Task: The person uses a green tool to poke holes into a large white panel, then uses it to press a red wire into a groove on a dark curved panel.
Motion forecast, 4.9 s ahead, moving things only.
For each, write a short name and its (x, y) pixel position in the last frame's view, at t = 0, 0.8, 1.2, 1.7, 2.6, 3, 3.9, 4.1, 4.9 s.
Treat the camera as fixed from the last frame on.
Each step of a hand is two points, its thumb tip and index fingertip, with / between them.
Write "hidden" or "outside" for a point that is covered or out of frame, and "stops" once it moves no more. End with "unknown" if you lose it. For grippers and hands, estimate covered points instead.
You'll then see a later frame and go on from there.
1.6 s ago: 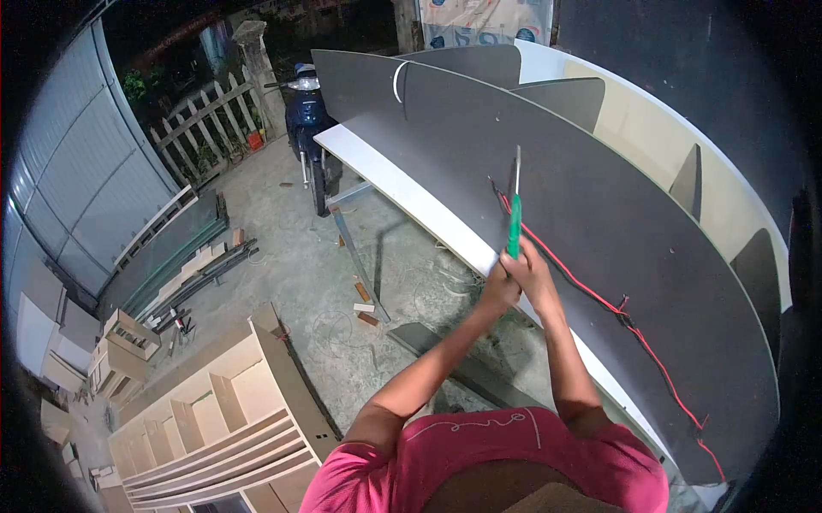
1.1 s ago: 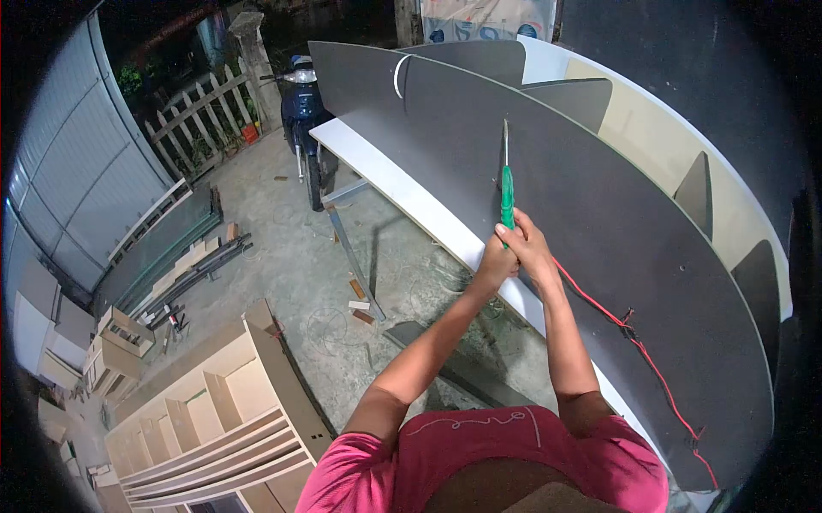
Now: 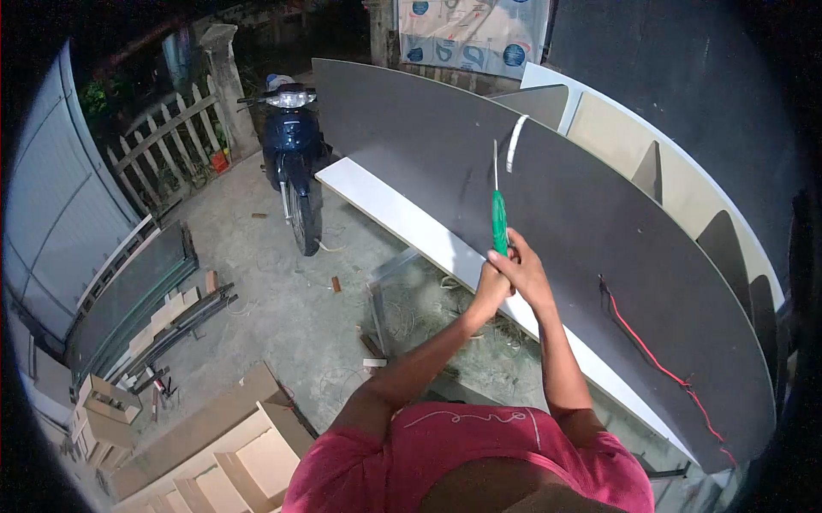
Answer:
green-handled screwdriver: (498, 204) (469, 175) (464, 172) (449, 195) (412, 160) (346, 104) (376, 109) (346, 102) (322, 93)
left hand: (515, 255)/(518, 260) (476, 223)/(479, 226) (467, 225)/(469, 224) (459, 248)/(462, 243) (406, 211)/(411, 195) (344, 134)/(347, 137) (363, 143)/(366, 146) (344, 128)/(349, 132) (329, 109)/(334, 111)
right hand: (493, 256)/(512, 231) (452, 210)/(476, 204) (444, 205)/(464, 203) (435, 234)/(444, 234) (382, 196)/(408, 185) (328, 126)/(350, 125) (351, 130)/(375, 134) (329, 122)/(355, 122) (315, 106)/(337, 108)

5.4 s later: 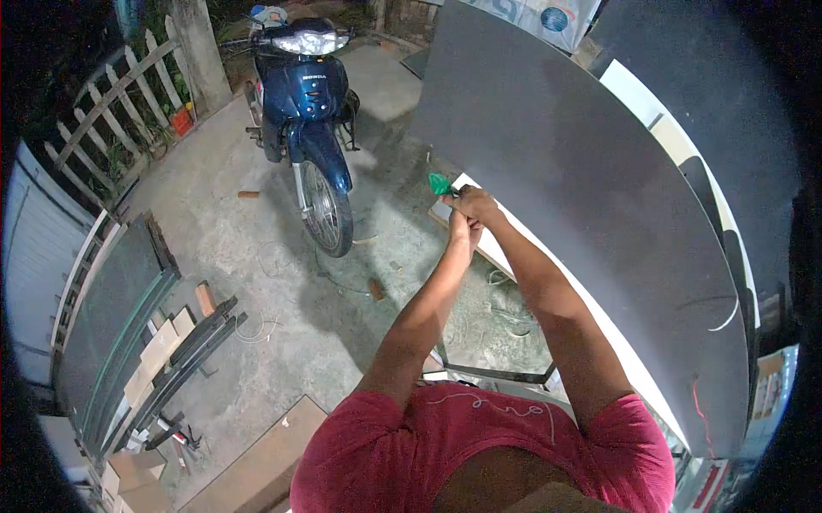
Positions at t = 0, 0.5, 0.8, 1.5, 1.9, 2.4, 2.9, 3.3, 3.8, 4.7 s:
green-handled screwdriver: (437, 181) (455, 180) (538, 256) (558, 290) (608, 330) (616, 337) (654, 397) (663, 395) (686, 404) (704, 421)
left hand: (462, 195)/(469, 202) (476, 207)/(483, 212) (522, 297)/(517, 297) (542, 318)/(533, 314) (578, 348)/(575, 338) (593, 356)/(586, 348) (635, 405)/(637, 392) (644, 403)/(643, 394) (667, 415)/(668, 405) (681, 437)/(677, 431)
right hand: (440, 201)/(461, 204) (458, 202)/(474, 207) (526, 281)/(523, 282) (550, 303)/(528, 305) (598, 342)/(583, 340) (610, 351)/(595, 342) (646, 403)/(637, 395) (658, 402)/(648, 395) (677, 412)/(672, 403) (691, 435)/(688, 425)

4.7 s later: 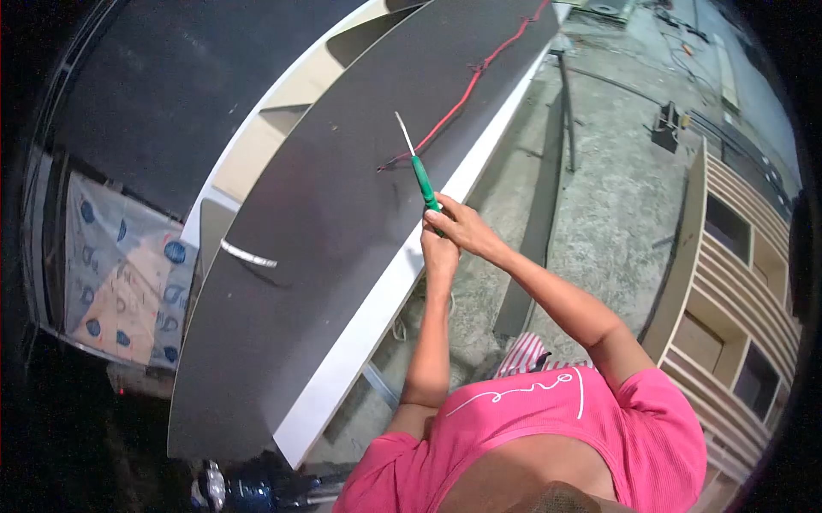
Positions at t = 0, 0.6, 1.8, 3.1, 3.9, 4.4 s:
green-handled screwdriver: (419, 168) (507, 150) (475, 70) (534, 64) (539, 48) (543, 50)
left hand: (450, 212)/(447, 214) (521, 184)/(519, 184) (496, 103)/(487, 98) (541, 89)/(528, 80) (548, 64)/(542, 67) (549, 68)/(541, 64)
right hand: (429, 215)/(433, 198) (509, 169)/(503, 184) (482, 91)/(479, 86) (535, 73)/(529, 79) (540, 53)/(537, 63) (544, 54)/(540, 61)

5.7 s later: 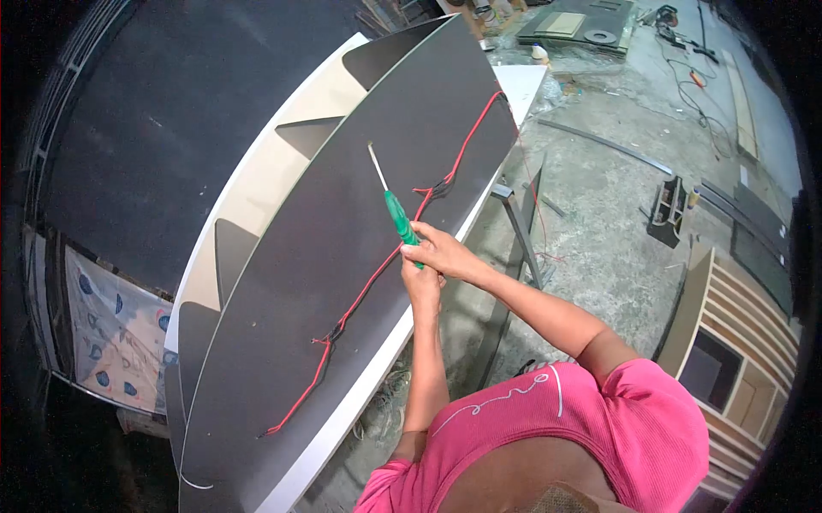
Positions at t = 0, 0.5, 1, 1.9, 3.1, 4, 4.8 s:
green-handled screwdriver: (393, 204) (513, 187) (528, 149) (525, 146) (488, 75) (489, 78) (516, 81)
left hand: (430, 244)/(428, 244) (525, 233)/(522, 225) (541, 177)/(536, 175) (537, 180)/(520, 166) (512, 105)/(503, 103) (518, 104)/(508, 105) (542, 100)/(537, 102)
right hand: (407, 250)/(409, 230) (511, 218)/(510, 213) (532, 164)/(523, 173) (527, 157)/(522, 160) (498, 101)/(491, 83) (505, 100)/(498, 89) (543, 89)/(527, 87)

